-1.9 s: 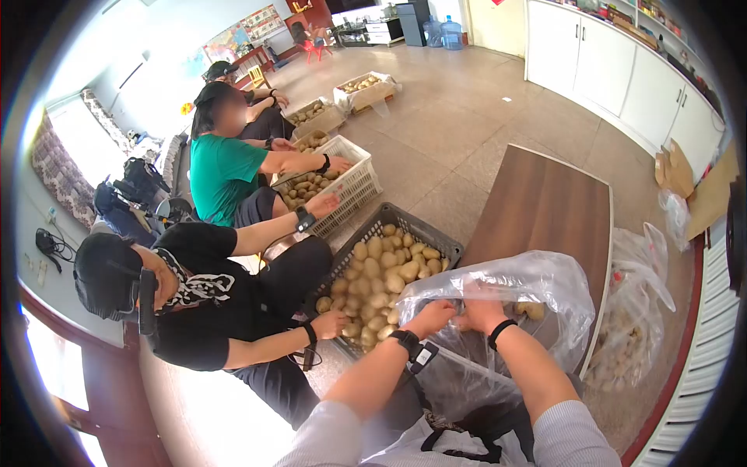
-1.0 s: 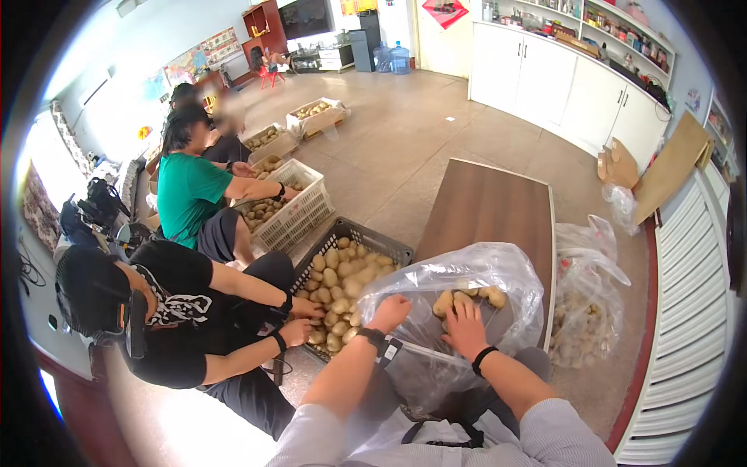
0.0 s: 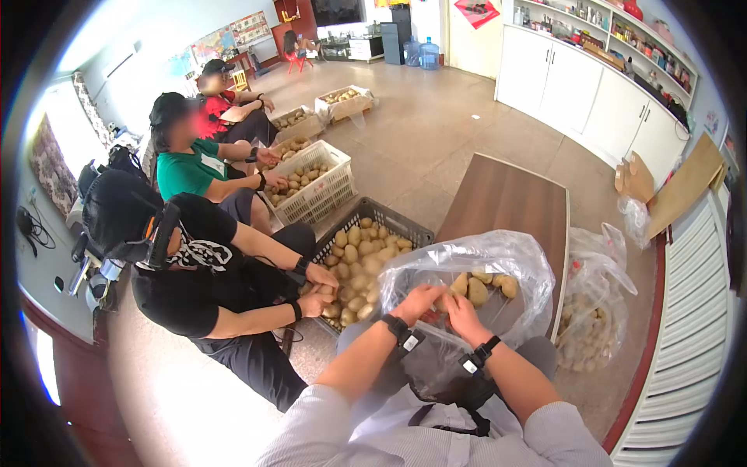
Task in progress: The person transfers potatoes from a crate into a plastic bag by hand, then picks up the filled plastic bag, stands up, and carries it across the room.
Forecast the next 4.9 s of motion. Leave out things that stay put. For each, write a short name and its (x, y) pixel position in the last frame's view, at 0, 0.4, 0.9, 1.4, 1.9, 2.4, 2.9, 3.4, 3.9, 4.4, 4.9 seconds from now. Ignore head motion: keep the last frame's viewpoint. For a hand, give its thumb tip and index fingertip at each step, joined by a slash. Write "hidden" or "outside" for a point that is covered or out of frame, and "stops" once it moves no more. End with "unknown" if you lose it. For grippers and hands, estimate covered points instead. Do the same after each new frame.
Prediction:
yellow potato: (442, 302) (423, 285) hidden hidden hidden hidden hidden hidden hidden hidden hidden
large oval potato: (477, 292) (477, 292) (477, 292) (474, 287) (479, 308) (457, 304) (405, 282) hidden hidden hidden hidden
pear-shaped potato: (460, 285) (460, 285) (460, 285) (460, 285) (460, 285) (460, 285) (460, 285) (456, 286) (468, 310) (432, 284) (390, 273)
left hand: (442, 284)/(440, 289) (423, 272)/(423, 270) (351, 257)/(359, 266) (352, 279)/(349, 281) (383, 260)/(386, 261) (427, 278)/(427, 282) (399, 261)/(405, 267) (360, 266)/(357, 267) (365, 281)/(359, 279) (416, 269)/(421, 275) (381, 255)/(390, 257)
right hand: (445, 296)/(446, 297) (450, 298)/(453, 300) (471, 318)/(476, 314) (475, 303)/(476, 284) (470, 319)/(473, 300) (460, 295)/(458, 293) (444, 297)/(448, 289) (457, 303)/(455, 287) (465, 316)/(474, 302) (439, 272)/(429, 283) (454, 280)/(463, 270)

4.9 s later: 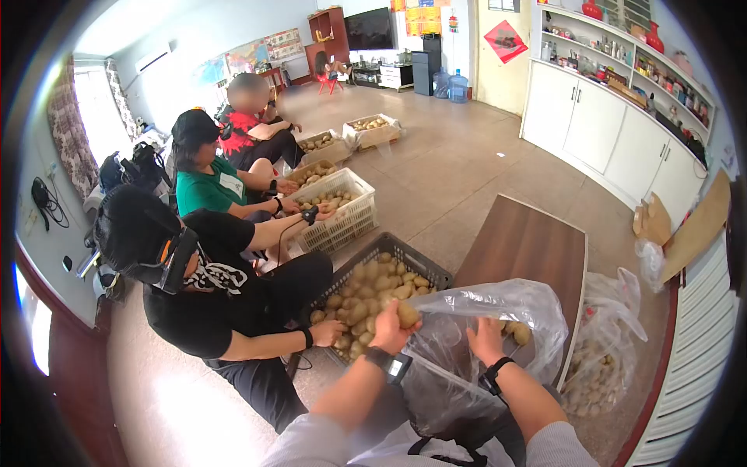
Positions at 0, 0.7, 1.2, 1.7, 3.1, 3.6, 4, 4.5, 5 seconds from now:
small oblong potato: hidden hidden (479, 351) (447, 337) hidden hidden hidden hidden hidden
knobbly potato: (518, 333) (518, 333) (518, 333) (518, 333) (509, 332) (504, 343) (496, 347) (471, 360) (451, 330)
left hand: (399, 296)/(407, 299) (376, 316)/(366, 308) (375, 300)/(380, 303) (442, 319)/(444, 326) (363, 298)/(369, 300) (374, 317)/(371, 311) (370, 320)/(365, 320) (385, 301)/(389, 301) (450, 315)/(453, 318)
right hand: (469, 325)/(478, 316) (483, 347)/(482, 334) (473, 353)/(478, 342) (457, 327)/(448, 338) (512, 338)/(514, 328) (500, 355)/(509, 336) (491, 354)/(498, 338) (483, 348)/(467, 352) (468, 315)/(445, 330)

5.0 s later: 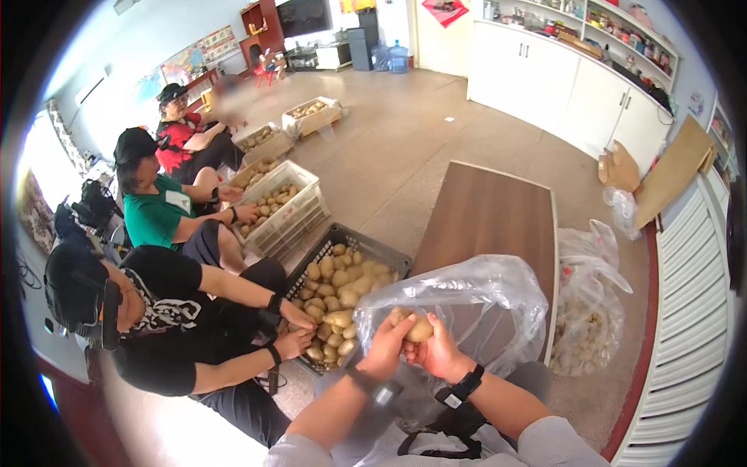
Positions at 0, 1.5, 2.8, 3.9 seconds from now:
clear plastic bag: (455, 321) (466, 320) (484, 347) (469, 296)
left hand: (410, 313)/(415, 314) (403, 328)/(401, 329) (422, 402)/(393, 363) unknown
right hand: (432, 309)/(408, 329) (528, 326)/(559, 305) (467, 370)/(460, 362) (489, 276)/(496, 277)

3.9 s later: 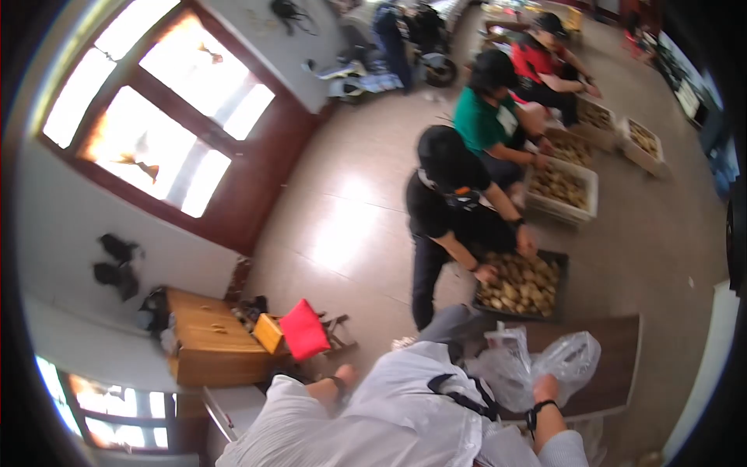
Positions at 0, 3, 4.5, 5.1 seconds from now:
clear plastic bag: (537, 368) (405, 127) (484, 117) (484, 117)
left hand: (360, 370)/(357, 371) (301, 151)/(303, 153) (367, 81)/(365, 84) (402, 84)/(402, 87)
right hand: (537, 377)/(538, 381) (357, 107)/(360, 108) (405, 93)/(406, 97) (318, 142)/(317, 144)

